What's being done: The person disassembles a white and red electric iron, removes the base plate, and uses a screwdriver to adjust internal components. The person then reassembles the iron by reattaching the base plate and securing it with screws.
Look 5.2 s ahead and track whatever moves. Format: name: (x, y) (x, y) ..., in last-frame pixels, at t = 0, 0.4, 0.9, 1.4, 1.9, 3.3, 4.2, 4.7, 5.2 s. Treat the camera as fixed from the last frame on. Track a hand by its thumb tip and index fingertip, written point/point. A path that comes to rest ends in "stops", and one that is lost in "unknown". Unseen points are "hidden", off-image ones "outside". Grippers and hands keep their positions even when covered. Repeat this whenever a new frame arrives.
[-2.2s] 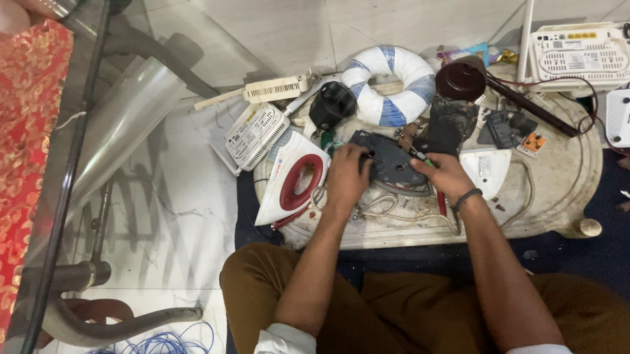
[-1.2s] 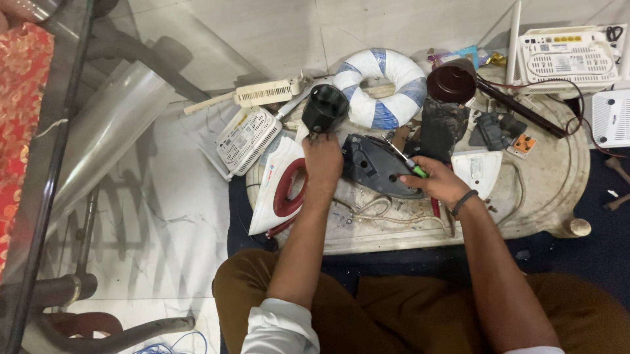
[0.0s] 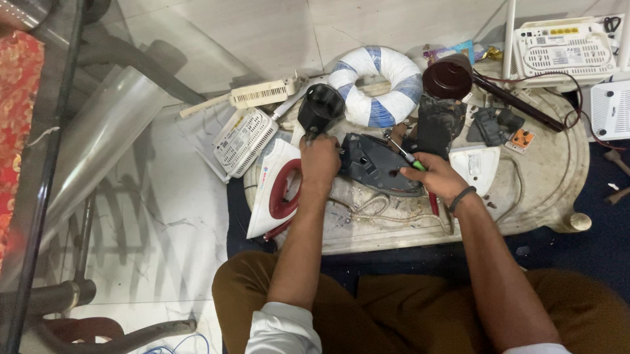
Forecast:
dark grey iron base plate: (379, 165) (378, 164) (377, 165) (376, 166) (378, 167) (366, 175) (358, 177) stops
green-handled screwdriver: (408, 157) (406, 160) (405, 159) (398, 157) (401, 155) (399, 167) (380, 174) stops
left hand: (331, 149)/(336, 148) (333, 149)/(338, 148) (334, 149)/(337, 147) (334, 153)/(336, 146) (337, 155)/(337, 145) (329, 159)/(333, 147) (320, 158)/(327, 159) (333, 160)/(332, 158) (333, 163)/(331, 161)
right hand: (401, 170)/(403, 168) (398, 169)/(399, 170) (394, 167)/(406, 159) (386, 171)/(397, 147) (391, 171)/(408, 148) (393, 183)/(403, 163) (365, 196)/(377, 161) (365, 193)/(383, 165) (364, 195)/(382, 168)

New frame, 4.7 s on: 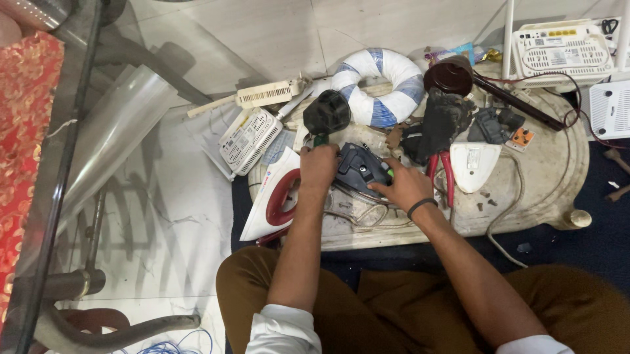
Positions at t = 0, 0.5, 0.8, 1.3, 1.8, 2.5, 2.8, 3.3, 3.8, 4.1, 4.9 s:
green-handled screwdriver: (385, 166) (382, 167) (385, 170) (383, 170) (381, 170) (383, 171) (383, 172) (384, 172) (381, 174) (388, 170) (407, 173)
white and red iron body: (276, 197) (276, 197) (276, 197) (276, 197) (276, 197) (280, 176) (280, 177) (284, 183) stops
left hand: (337, 157)/(336, 155) (338, 160)/(336, 158) (341, 163)/(337, 159) (334, 160)/(339, 158) (332, 163)/(337, 144) (307, 153)/(308, 143) (307, 158)/(304, 133) (349, 178)/(354, 141) (362, 203)/(353, 151) (363, 199)/(355, 151) (364, 186)/(388, 163)
right hand: (369, 188)/(387, 162) (368, 190)/(386, 165) (373, 192)/(389, 167) (373, 192)/(385, 167) (371, 191)/(384, 166) (373, 192)/(384, 165) (373, 191)/(385, 166) (374, 191)/(383, 168) (375, 195)/(381, 167) (387, 181)/(386, 165) (399, 191)/(409, 186)

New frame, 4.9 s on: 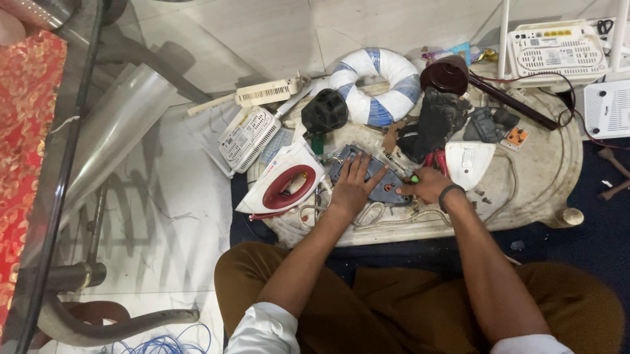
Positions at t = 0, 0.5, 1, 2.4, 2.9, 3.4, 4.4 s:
dark grey iron base plate: (372, 176) (371, 177) (371, 176) (376, 172) (381, 161) stops
green-handled screwdriver: (406, 174) (405, 174) (404, 175) (402, 164) (412, 154) (411, 156) (407, 151)
left hand: (363, 186)/(386, 164) (361, 187)/(387, 165) (361, 208)/(389, 168) (345, 158)/(335, 160) (345, 166)/(336, 163) (349, 158)/(346, 154) (346, 160)/(345, 148)
right hand: (397, 192)/(407, 187) (397, 192)/(409, 189) (397, 191)/(408, 189) (388, 189)/(400, 182) (399, 175)/(405, 165) (401, 178)/(405, 167) (396, 167)/(398, 165)

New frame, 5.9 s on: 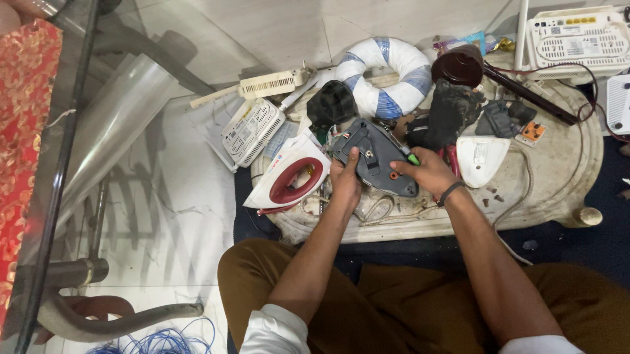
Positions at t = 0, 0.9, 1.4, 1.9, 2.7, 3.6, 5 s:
green-handled screwdriver: (406, 151) (409, 156) (406, 159) (409, 157) (416, 158) (402, 191) (414, 176)
left hand: (355, 150)/(349, 140) (360, 157)/(350, 142) (355, 156)/(351, 146) (369, 170)/(362, 151) (373, 171)/(360, 153) (372, 176)/(359, 158) (382, 193)/(372, 175)
right hand: (391, 165)/(400, 164) (397, 172)/(397, 169) (391, 179)/(391, 172) (394, 177)/(395, 174) (399, 173)/(413, 167) (407, 210)/(406, 203) (414, 188)/(417, 181)

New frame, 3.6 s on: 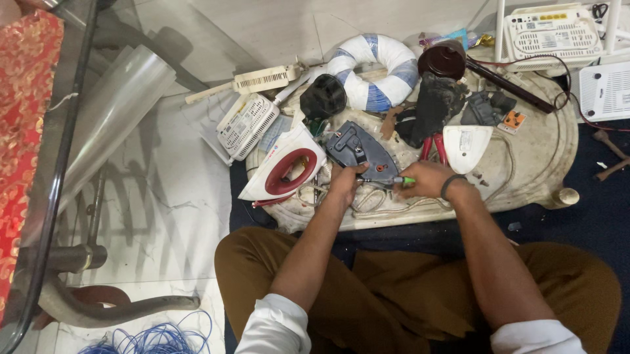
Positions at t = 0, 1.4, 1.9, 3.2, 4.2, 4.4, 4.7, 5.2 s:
green-handled screwdriver: (395, 181) (406, 166) (402, 168) (399, 169) (400, 168) (399, 166) (400, 166) (417, 153)
left hand: (366, 168)/(352, 152) (375, 182)/(366, 165) (385, 187)/(388, 171) (381, 186)/(387, 177) (384, 187)/(392, 175) (389, 186)/(397, 178) stops
right hand: (400, 198)/(399, 192) (406, 177)/(408, 171) (402, 179)/(401, 174) (397, 189)/(402, 178) (398, 185)/(404, 176) (397, 184)/(405, 176) (395, 185)/(405, 175) (420, 164)/(417, 152)

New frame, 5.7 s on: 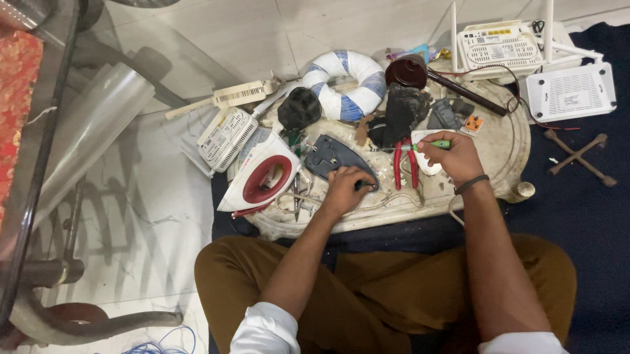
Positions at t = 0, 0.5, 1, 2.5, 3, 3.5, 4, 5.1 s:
green-handled screwdriver: (418, 147) (416, 156) (405, 160) (394, 165) (389, 165) (382, 167) stops
right hand: (420, 146)/(421, 144) (419, 145)/(420, 149) (402, 156)/(405, 155) (386, 165)/(393, 162) (380, 169)/(391, 165) (370, 171)/(391, 164) (365, 172)/(383, 164) (365, 169)/(386, 167)

